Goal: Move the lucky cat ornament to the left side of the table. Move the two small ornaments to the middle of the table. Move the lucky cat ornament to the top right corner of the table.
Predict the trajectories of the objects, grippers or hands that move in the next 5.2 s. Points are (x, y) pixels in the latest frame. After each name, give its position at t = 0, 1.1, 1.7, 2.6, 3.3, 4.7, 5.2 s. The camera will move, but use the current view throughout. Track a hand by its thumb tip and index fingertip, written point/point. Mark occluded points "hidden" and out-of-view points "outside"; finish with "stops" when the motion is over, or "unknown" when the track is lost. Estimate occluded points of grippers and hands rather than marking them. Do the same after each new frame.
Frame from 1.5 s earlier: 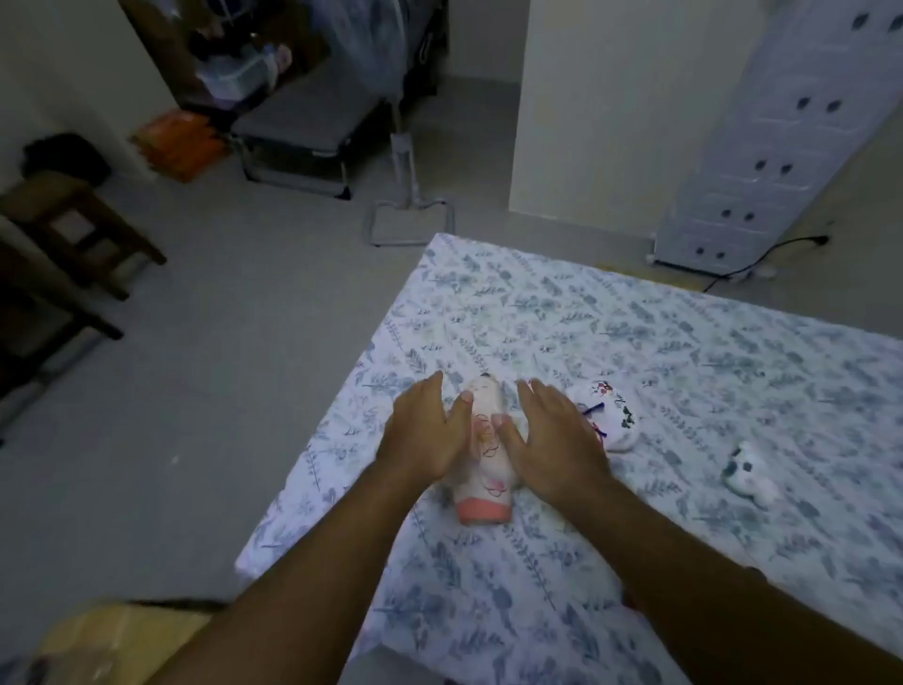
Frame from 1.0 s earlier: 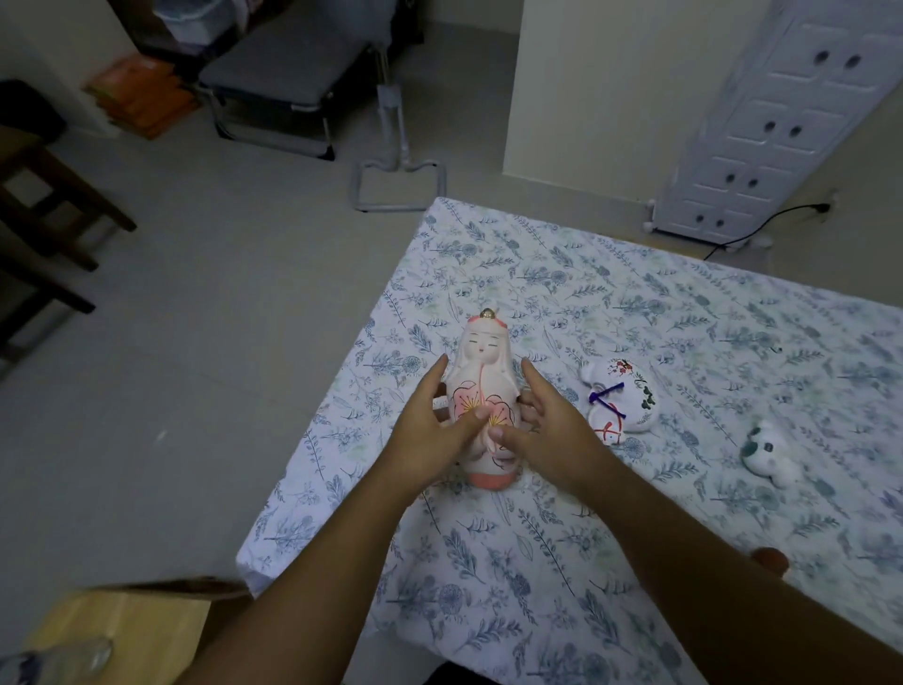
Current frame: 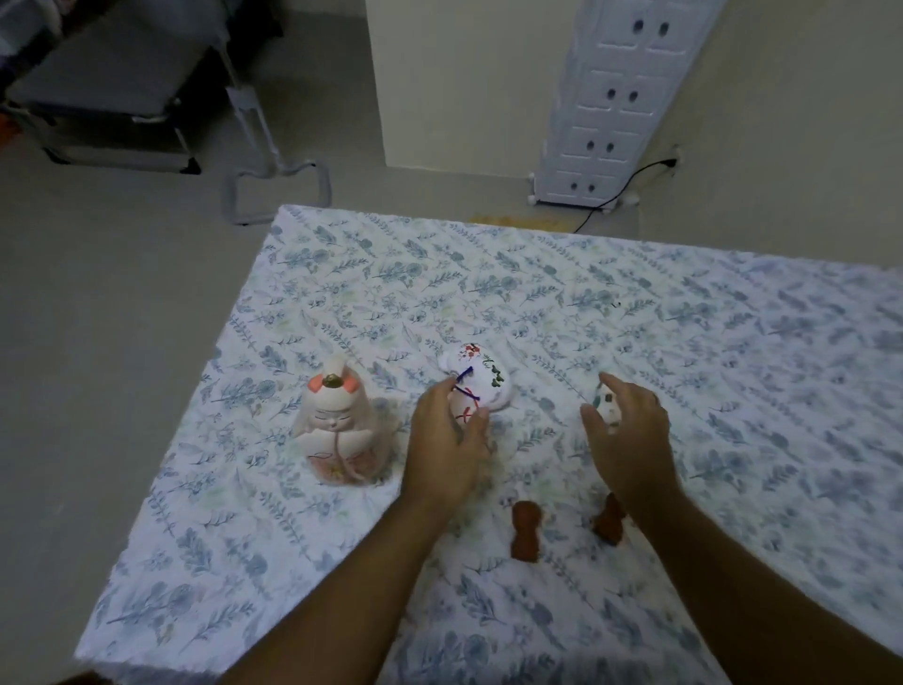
large white and pink lucky cat figurine: (340, 427) (340, 427) (340, 427) (340, 427) (340, 427) (902, 371) outside
white ornament with purple ribbon: (477, 383) (533, 365) (527, 371) stops
tiny white ceramic ornament: (608, 405) (592, 396) stops
small brown wooden figure: (525, 531) (525, 531) (531, 521) (560, 503) (571, 517) hidden hidden
left hand: (482, 406)/(461, 386) (559, 390)/(508, 340) (545, 536)/(524, 518) (567, 514)/(557, 487) (471, 532)/(444, 490) (874, 349)/(900, 330) outside
right hand: (588, 409)/(609, 378) (583, 419)/(591, 364) (595, 526)/(616, 504) (596, 528)/(600, 520) (540, 510)/(549, 452) (872, 421)/outside outside

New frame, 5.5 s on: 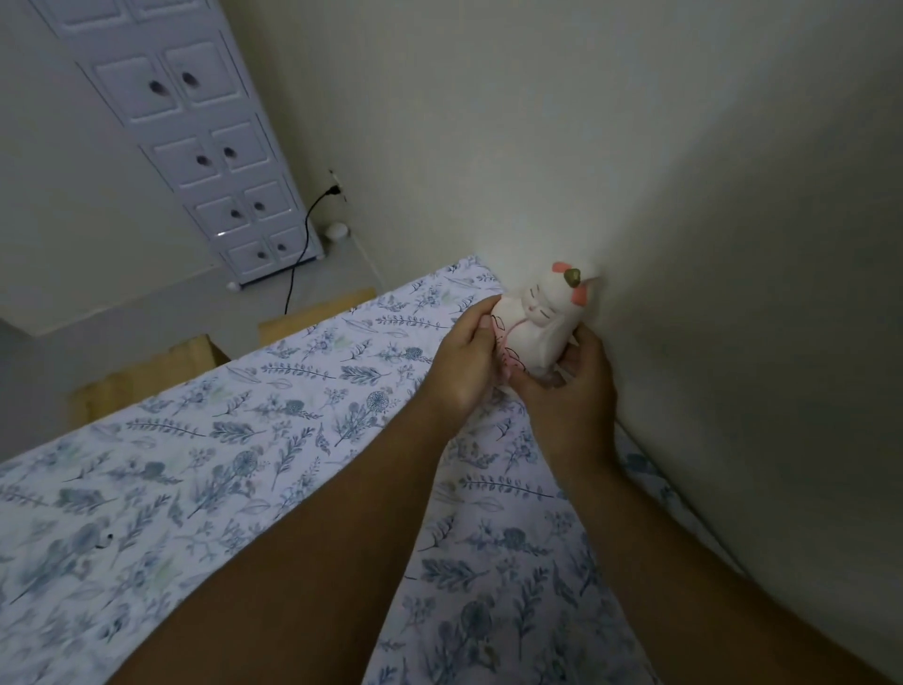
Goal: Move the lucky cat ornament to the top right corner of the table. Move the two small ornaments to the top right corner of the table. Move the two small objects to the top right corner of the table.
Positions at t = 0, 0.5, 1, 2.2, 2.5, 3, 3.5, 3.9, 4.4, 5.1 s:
white ornament with purple ribbon: outside outside outside (393, 540) (547, 441) (570, 430) (565, 435) stops
tiny white ceramic ornament: outside outside outside (488, 556) (598, 479) (605, 492) (602, 512) stops
left hand: (482, 322)/(507, 307) (469, 324)/(485, 313) outside/(19, 663) (382, 580)/(377, 545) (545, 461)/(535, 432) (574, 460)/(558, 421) (562, 486)/(535, 425) outside/(221, 667) outside outside
right hand: (501, 366)/(546, 319) (496, 371)/(547, 330) outside/(199, 599) (454, 586)/(487, 522) (565, 492)/(601, 450) (573, 509)/(608, 471) (561, 531)/(623, 473) outside/(389, 625) outside outside

